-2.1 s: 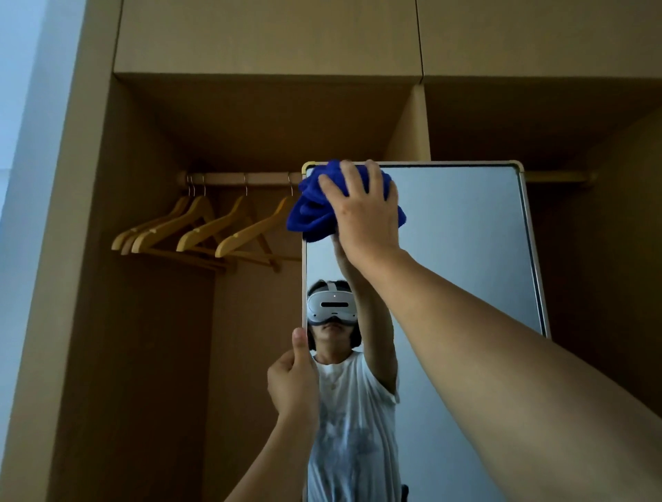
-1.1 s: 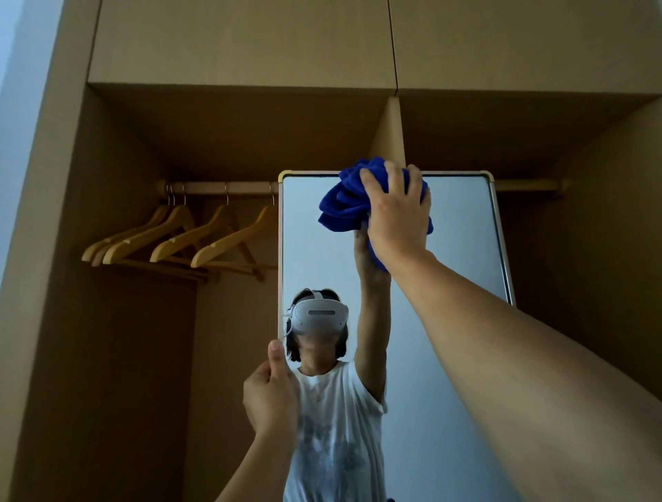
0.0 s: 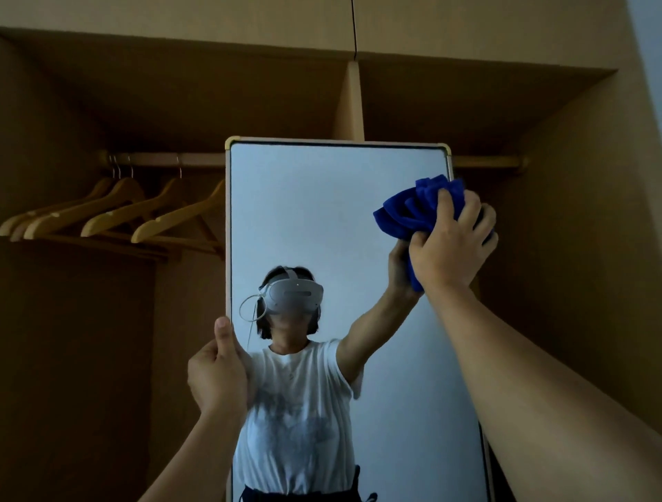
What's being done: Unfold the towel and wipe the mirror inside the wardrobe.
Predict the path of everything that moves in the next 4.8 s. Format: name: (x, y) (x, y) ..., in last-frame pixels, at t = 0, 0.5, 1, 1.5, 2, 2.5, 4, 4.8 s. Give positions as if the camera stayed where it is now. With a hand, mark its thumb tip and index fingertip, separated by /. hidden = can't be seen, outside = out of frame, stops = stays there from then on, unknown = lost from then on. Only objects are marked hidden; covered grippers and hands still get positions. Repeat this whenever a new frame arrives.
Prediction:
blue towel: (422, 215) (360, 246) (302, 278) (283, 255) (292, 373) (331, 310) (432, 365) (373, 371)
left hand: (217, 317)/(235, 357) (216, 318)/(237, 353) (215, 318)/(237, 351) (211, 322)/(234, 348) (211, 329)/(236, 346) (212, 331)/(234, 353) (210, 378)/(231, 407) (209, 404)/(233, 429)
right hand: (424, 229)/(444, 193) (355, 277)/(370, 232) (299, 301)/(297, 258) (283, 275)/(266, 237) (278, 390)/(259, 362) (333, 330)/(317, 291) (433, 397)/(447, 353) (365, 391)/(372, 355)

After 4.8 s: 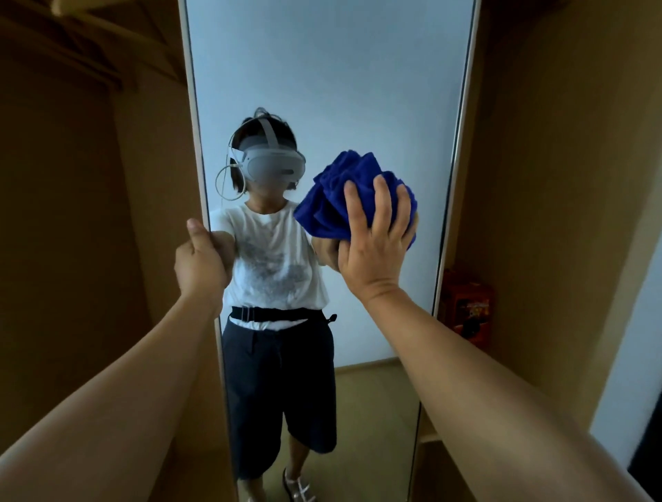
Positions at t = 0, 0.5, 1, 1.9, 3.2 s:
blue towel: (354, 199) (313, 311) (280, 303) (284, 409) (265, 432)
left hand: (189, 218)/(215, 243) (198, 261)/(212, 279) (201, 263)/(224, 284) (197, 266)/(220, 289) (210, 312)/(234, 334)
right hand: (343, 218)/(354, 181) (311, 323)/(284, 308) (273, 318)/(248, 303) (288, 435)/(256, 427) (257, 458)/(235, 444)

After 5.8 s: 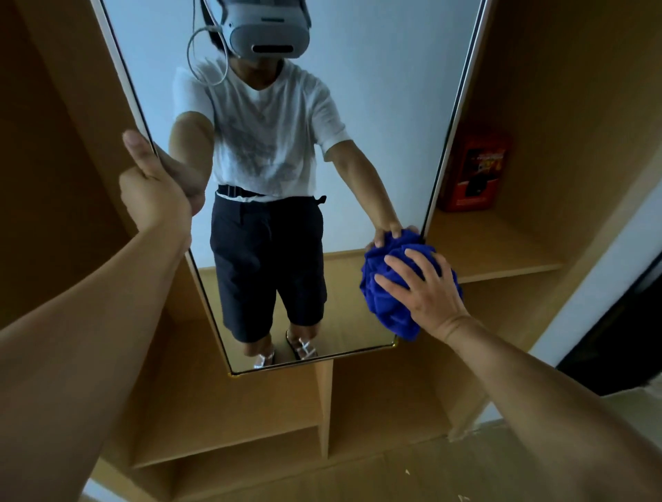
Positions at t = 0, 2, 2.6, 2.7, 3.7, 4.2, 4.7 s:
blue towel: (403, 284) (347, 354) (369, 240) (375, 199) (456, 99) (515, 25) outside
left hand: (123, 130)/(172, 164) (142, 125)/(180, 153) (131, 133)/(166, 167) (129, 132)/(168, 172) unknown
right hand: (400, 285)/(382, 267) (332, 380)/(317, 374) (365, 243)/(346, 218) (369, 204)/(358, 166) unknown

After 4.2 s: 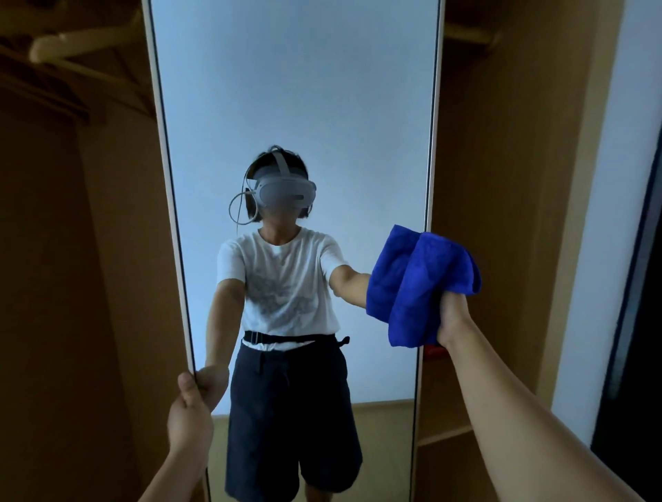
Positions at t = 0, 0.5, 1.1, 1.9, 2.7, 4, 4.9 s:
blue towel: (421, 286) (434, 237) (429, 220) (433, 62) outside outside outside
left hand: (178, 375)/(198, 391) (140, 185)/(177, 219) (152, 178)/(186, 215) (123, 45)/(164, 80) (113, 28)/(159, 94) (128, 38)/(166, 98) (127, 31)/(168, 93)
right hand: (439, 264)/(413, 267) (457, 212)/(430, 216) (441, 191)/(422, 197) (454, 32)/(451, 45) outside outside outside

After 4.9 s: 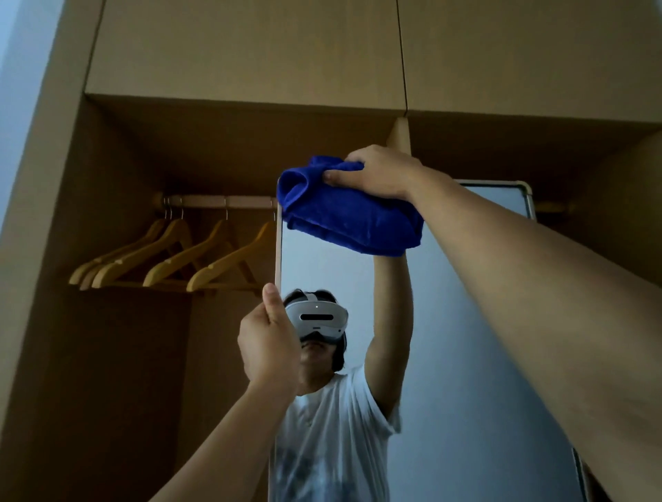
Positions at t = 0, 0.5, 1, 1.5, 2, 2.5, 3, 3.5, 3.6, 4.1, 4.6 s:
blue towel: (350, 207) (305, 213) (300, 268) (300, 367) (312, 437) outside outside outside outside hidden hidden
left hand: (265, 282)/(288, 324) (262, 282)/(277, 326) (256, 321)/(287, 324) (220, 390)/(283, 375) (279, 421)/(286, 422) (251, 451)/(253, 447) outside outside outside outside unknown
right hand: (316, 173)/(341, 186) (275, 203)/(296, 148) (265, 290)/(290, 226) (273, 394)/(300, 335) (314, 467)/(332, 395) (309, 469)/(340, 385) outside outside outside outside unknown

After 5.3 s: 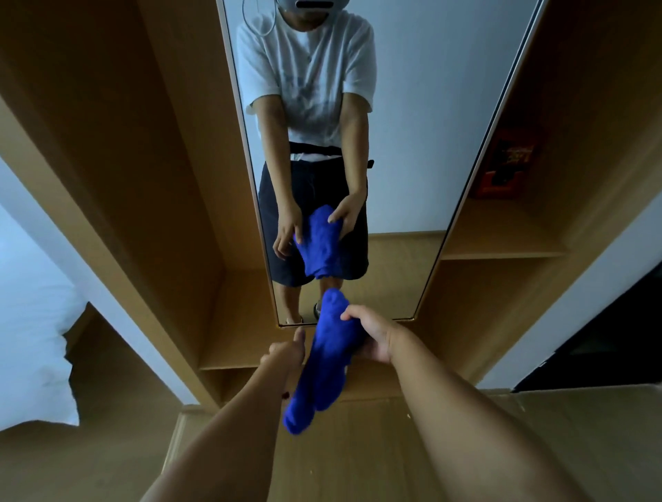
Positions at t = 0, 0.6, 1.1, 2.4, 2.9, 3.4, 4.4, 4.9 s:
blue towel: (326, 357) (315, 323) (320, 285) (182, 115) (205, 151) (227, 184) (229, 170) (246, 254)
left hand: (301, 326)/(289, 359) (324, 321)/(323, 327) (324, 267)/(318, 276) (178, 85)/(152, 72) unknown
right hand: (338, 320)/(333, 323) (320, 278)/(325, 301) (318, 270)/(319, 275) (515, 120)/(499, 145) unknown

